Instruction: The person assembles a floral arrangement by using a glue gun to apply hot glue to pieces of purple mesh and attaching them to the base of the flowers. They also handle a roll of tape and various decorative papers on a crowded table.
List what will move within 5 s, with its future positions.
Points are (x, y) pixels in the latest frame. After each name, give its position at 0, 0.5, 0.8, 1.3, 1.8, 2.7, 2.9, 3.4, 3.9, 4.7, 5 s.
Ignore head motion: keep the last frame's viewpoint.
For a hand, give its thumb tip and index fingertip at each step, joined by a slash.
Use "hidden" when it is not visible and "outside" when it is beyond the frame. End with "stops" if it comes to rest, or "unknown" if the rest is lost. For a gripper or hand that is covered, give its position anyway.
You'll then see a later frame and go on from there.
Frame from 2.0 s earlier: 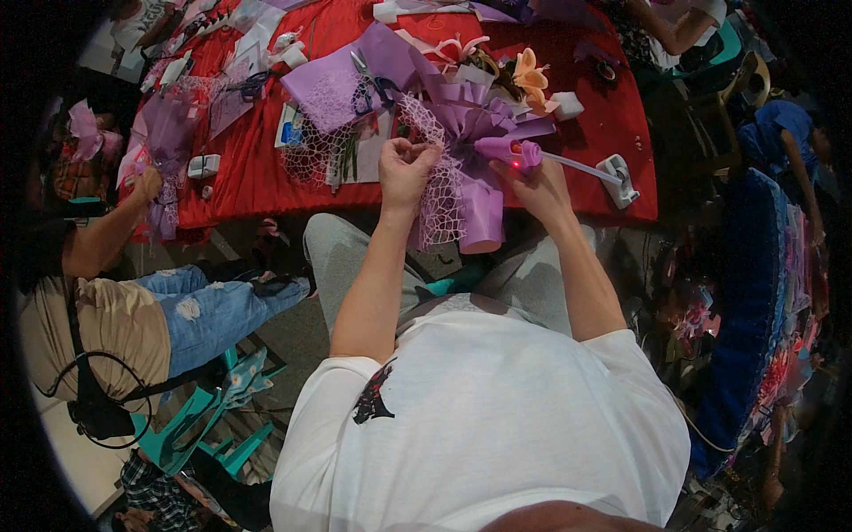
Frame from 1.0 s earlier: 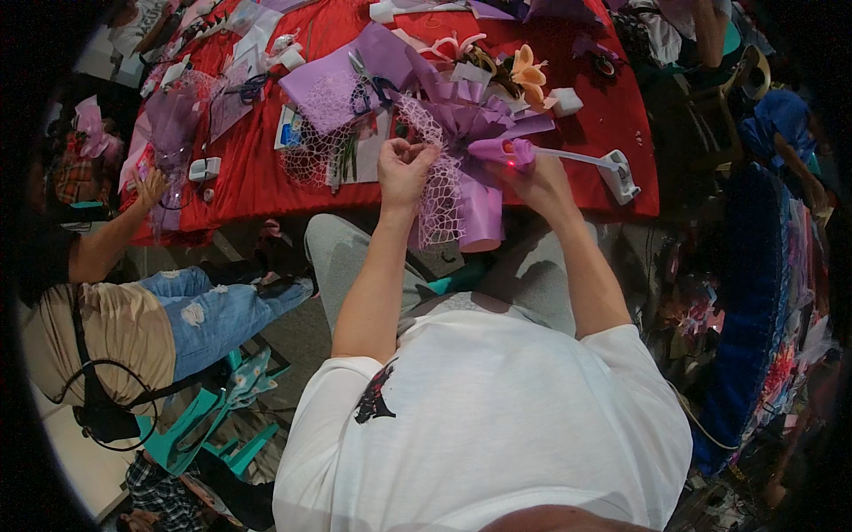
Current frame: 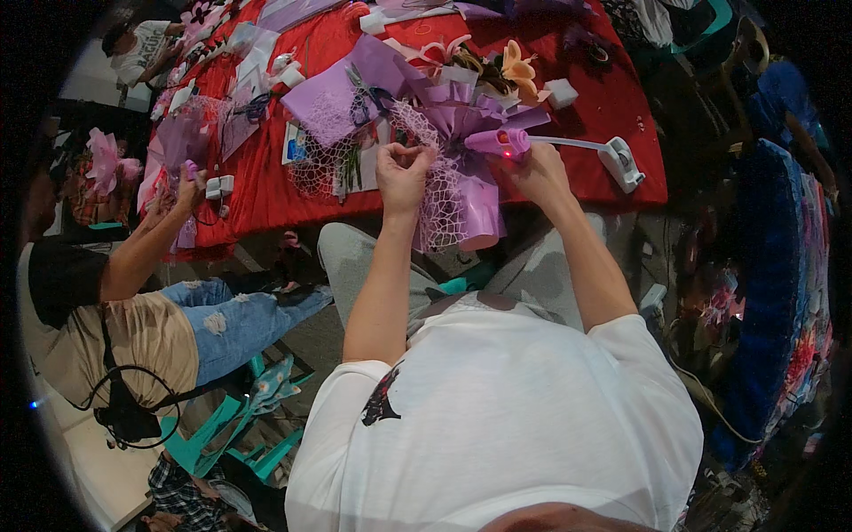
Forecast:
pink hot glue gun: (502, 142) (502, 144) (508, 142) (555, 151) (598, 152) (488, 85) (492, 82) (589, 102) (603, 129) (540, 165) (521, 161)
purple mesh piece: (438, 182) (439, 182) (441, 181) (457, 171) (467, 179) (462, 156) (463, 156) (467, 162) (468, 159) (454, 173) (454, 173)
left hand: (431, 147)/(407, 147) (431, 147)/(406, 148) (434, 148)/(409, 147) (451, 146)/(426, 141) (454, 149)/(439, 138) (460, 161)/(449, 151) (461, 163)/(459, 154) (466, 161)/(458, 153) (462, 162)/(459, 155) (412, 143)/(404, 145) (424, 142)/(417, 137)
right hand: (493, 159)/(498, 145) (492, 161)/(497, 144) (498, 159)/(504, 143) (540, 165)/(551, 149) (579, 158)/(590, 151) (465, 116)/(505, 79) (462, 110)/(508, 76) (547, 105)/(574, 94) (571, 137)/(601, 127) (538, 187)/(543, 171) (516, 178)/(526, 163)

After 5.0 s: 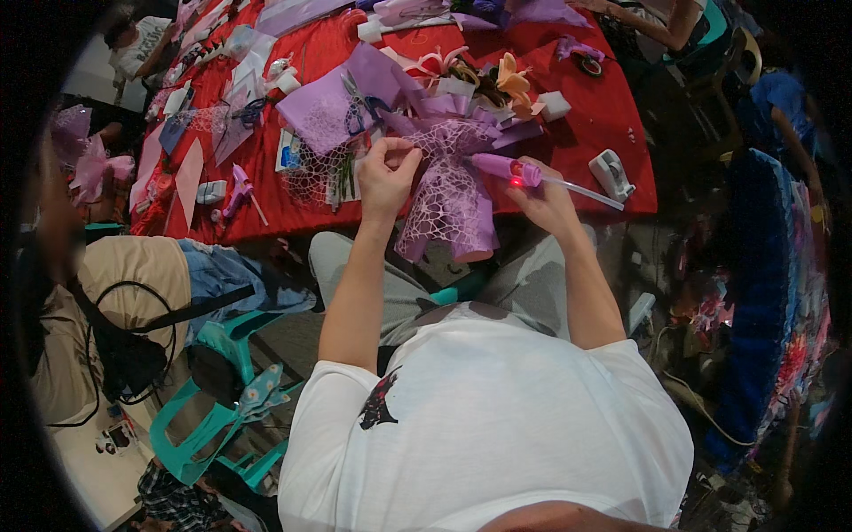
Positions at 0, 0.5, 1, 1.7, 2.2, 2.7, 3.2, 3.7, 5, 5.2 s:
pink hot glue gun: (509, 170) (517, 170) (568, 128) (584, 120) (635, 130) (683, 159) (650, 155) (627, 140) (579, 113) (579, 113)
purple mesh piece: (317, 168) (317, 168) (317, 168) (317, 168) (317, 168) (317, 168) (317, 168) (317, 168) (325, 164) (284, 126)
left hand: (415, 151)/(408, 146) (376, 152)/(363, 144) (347, 152)/(339, 143) (321, 198)/(316, 189) (304, 218)/(303, 211) (326, 204)/(325, 196) (305, 217)/(300, 210) (289, 227)/(285, 223) (291, 164)/(286, 165) (265, 139)/(261, 139)
right hand: (504, 188)/(514, 172) (519, 188)/(527, 170) (576, 156)/(581, 135) (586, 147)/(601, 129) (630, 157)/(644, 142) (681, 180)/(675, 165) (646, 165)/(645, 159) (638, 164)/(638, 153) (631, 126)/(633, 116) (601, 121)/(599, 107)

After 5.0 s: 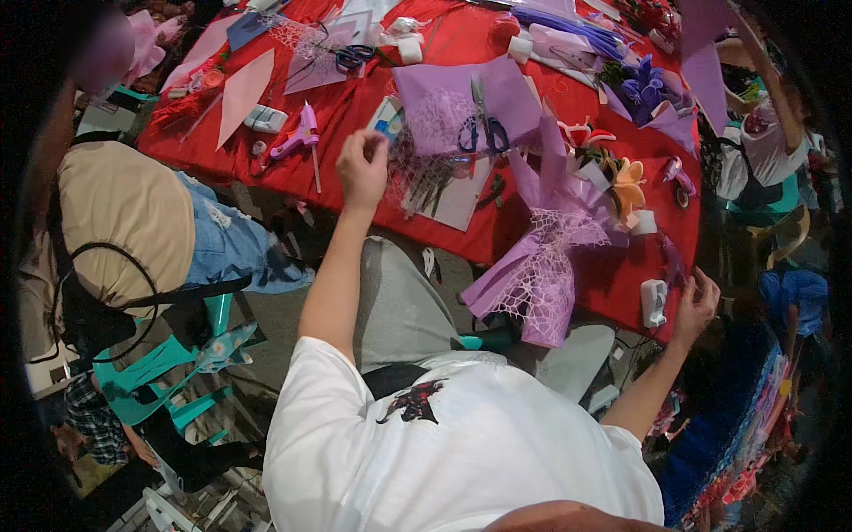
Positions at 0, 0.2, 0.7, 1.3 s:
purple mesh piece: (419, 162) (394, 95) (403, 87) hidden
sheer pink ribbon: (459, 165) (459, 165) (466, 161) (429, 46)
left hand: (384, 141)/(378, 139) (368, 97)/(363, 95) (462, 164)/(461, 151) outside
right hand: (693, 277)/(698, 269) (682, 272)/(687, 259) (672, 273)/(678, 253) (681, 227)/(696, 202)

